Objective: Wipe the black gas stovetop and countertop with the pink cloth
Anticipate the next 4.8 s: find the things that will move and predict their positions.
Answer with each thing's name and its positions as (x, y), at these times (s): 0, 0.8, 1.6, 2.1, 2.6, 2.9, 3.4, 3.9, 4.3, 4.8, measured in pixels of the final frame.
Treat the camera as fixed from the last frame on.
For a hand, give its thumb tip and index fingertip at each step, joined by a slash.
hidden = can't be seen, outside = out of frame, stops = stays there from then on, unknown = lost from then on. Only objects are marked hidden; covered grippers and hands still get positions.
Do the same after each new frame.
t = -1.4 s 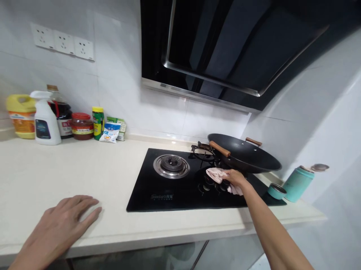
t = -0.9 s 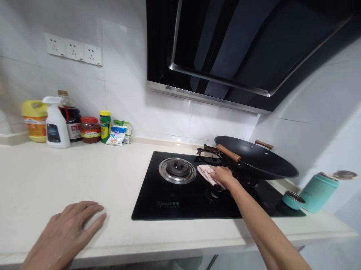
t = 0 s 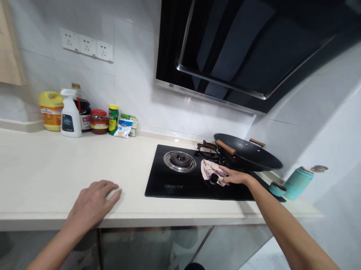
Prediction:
pink cloth: (213, 171) (205, 164) (193, 183) (243, 191) (226, 173) (220, 172) (219, 174) (212, 168) (196, 167) (199, 188)
right hand: (222, 180)/(218, 167) (204, 170)/(206, 163) (197, 191)/(198, 185) (249, 195)/(249, 189) (223, 171)/(227, 175) (220, 175)/(221, 178) (228, 187)/(222, 185) (218, 176)/(217, 175) (194, 174)/(197, 173) (199, 196)/(203, 193)

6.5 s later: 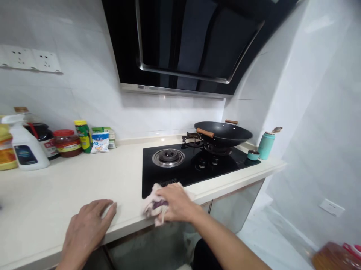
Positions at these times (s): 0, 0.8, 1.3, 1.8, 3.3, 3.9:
pink cloth: (157, 203) (194, 186) (119, 219) (209, 174) hidden (153, 151)
left hand: (113, 205)/(112, 206) (114, 205)/(113, 204) (106, 213)/(111, 205) (113, 205)/(112, 205) (142, 185)/(146, 180) (139, 180)/(143, 179)
right hand: (157, 221)/(157, 198) (195, 193)/(198, 188) (115, 241)/(121, 212) (208, 180)/(211, 176) unknown

